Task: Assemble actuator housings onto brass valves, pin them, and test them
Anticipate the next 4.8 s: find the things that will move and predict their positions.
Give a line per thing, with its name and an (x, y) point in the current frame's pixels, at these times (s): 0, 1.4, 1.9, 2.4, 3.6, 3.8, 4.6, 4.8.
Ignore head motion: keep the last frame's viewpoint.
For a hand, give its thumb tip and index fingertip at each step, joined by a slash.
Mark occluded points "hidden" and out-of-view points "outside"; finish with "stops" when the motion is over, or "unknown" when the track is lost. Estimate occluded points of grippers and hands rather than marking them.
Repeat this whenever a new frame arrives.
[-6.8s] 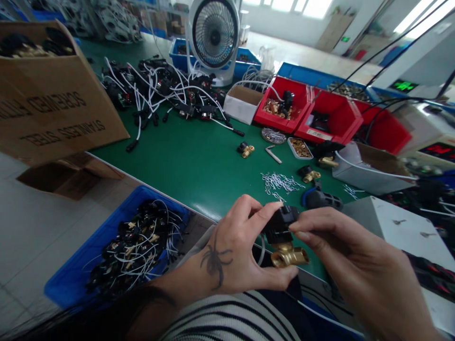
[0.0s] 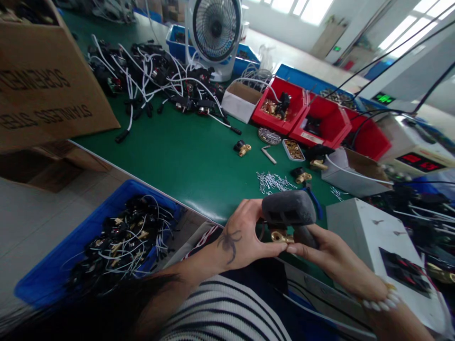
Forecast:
black actuator with brass valve: (276, 232) (279, 225) (275, 223) (279, 224) (340, 244) (352, 254) (334, 252) (336, 258)
black rubber mallet: (294, 216) (392, 243) (314, 236) (391, 240) (345, 215) stops
left hand: (285, 245)/(276, 212) (285, 246)/(272, 223) (285, 246)/(271, 223) (286, 247)/(271, 223) (347, 278)/(339, 254) (356, 265)/(354, 262) (337, 228)/(313, 233) (336, 229)/(315, 234)
right hand: (283, 243)/(281, 236) (351, 254)/(347, 292) (337, 249)/(342, 291) (348, 247)/(346, 288) (344, 254)/(343, 218) (358, 260)/(355, 228) (380, 216)/(376, 220) (388, 212)/(379, 225)

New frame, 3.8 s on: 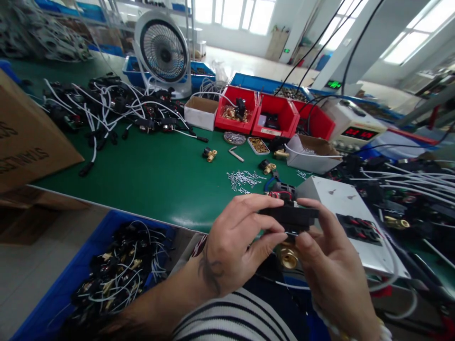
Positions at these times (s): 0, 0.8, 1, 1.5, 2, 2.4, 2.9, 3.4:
black actuator with brass valve: (289, 224) (278, 226) (279, 231) (283, 232) (283, 228) (279, 229) (275, 223) (265, 215)
left hand: (286, 232)/(284, 230) (266, 205)/(268, 215) (265, 206)/(270, 215) (267, 207)/(277, 212) (290, 242)/(275, 204) (272, 220)/(272, 205) (263, 205)/(268, 208) (247, 195)/(258, 196)
right hand: (294, 227)/(297, 201) (329, 186)/(331, 190) (333, 181)/(334, 193) (332, 183)/(334, 187) (329, 184)/(334, 188) (332, 187)/(334, 188) stops

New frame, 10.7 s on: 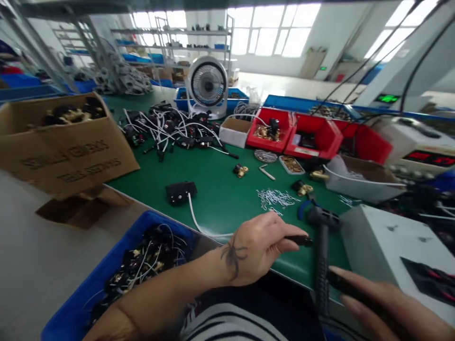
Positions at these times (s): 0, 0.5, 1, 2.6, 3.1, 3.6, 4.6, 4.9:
black actuator housing with cable: (181, 192) (192, 189) (190, 189) (267, 217) (263, 215) (261, 213) (256, 209) (252, 205)
brass valve with black collar: (240, 170) (240, 170) (240, 170) (240, 170) (245, 175) (256, 187) (343, 286) (358, 290)
grey test cable with black connector: hidden (348, 282) (343, 284) outside stops
left hand: (303, 249)/(304, 235) (318, 263)/(311, 255) (319, 274)/(302, 262) (266, 223)/(270, 209) (249, 177)/(246, 178) unknown

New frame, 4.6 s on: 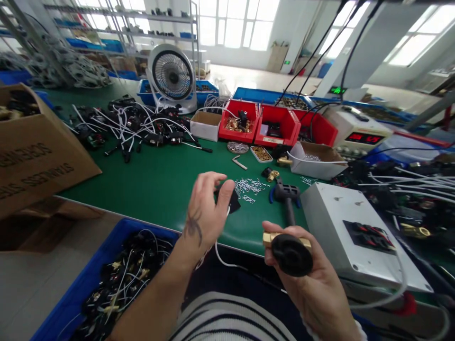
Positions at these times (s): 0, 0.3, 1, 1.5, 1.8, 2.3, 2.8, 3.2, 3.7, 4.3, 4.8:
black actuator housing with cable: (228, 198) (227, 196) (233, 195) (244, 199) (246, 200) (247, 199) (246, 198) (248, 198) (250, 198) (251, 200) (269, 219)
brass valve with black collar: (289, 251) (298, 251) (284, 249) (260, 250) (257, 251) (254, 250) (252, 249) (251, 247) (250, 245) (250, 246) (241, 254)
left hand: (230, 183)/(229, 185) (234, 201)/(222, 194) (218, 179)/(229, 174) (225, 184)/(240, 170) (226, 190)/(239, 171) (226, 192)/(239, 170) (225, 194)/(237, 170) (227, 196)/(237, 170) (230, 200)/(240, 170) (238, 204)/(242, 170) (275, 255)/(242, 195)
right hand: (283, 264)/(285, 234) (293, 263)/(293, 231) (304, 266)/(279, 230) (272, 258)/(257, 235) (276, 260)/(257, 235) (272, 257)/(252, 234) (268, 260)/(253, 234) (266, 255)/(253, 232) (266, 252)/(252, 231) (268, 251)/(250, 233) (273, 253)/(256, 233)

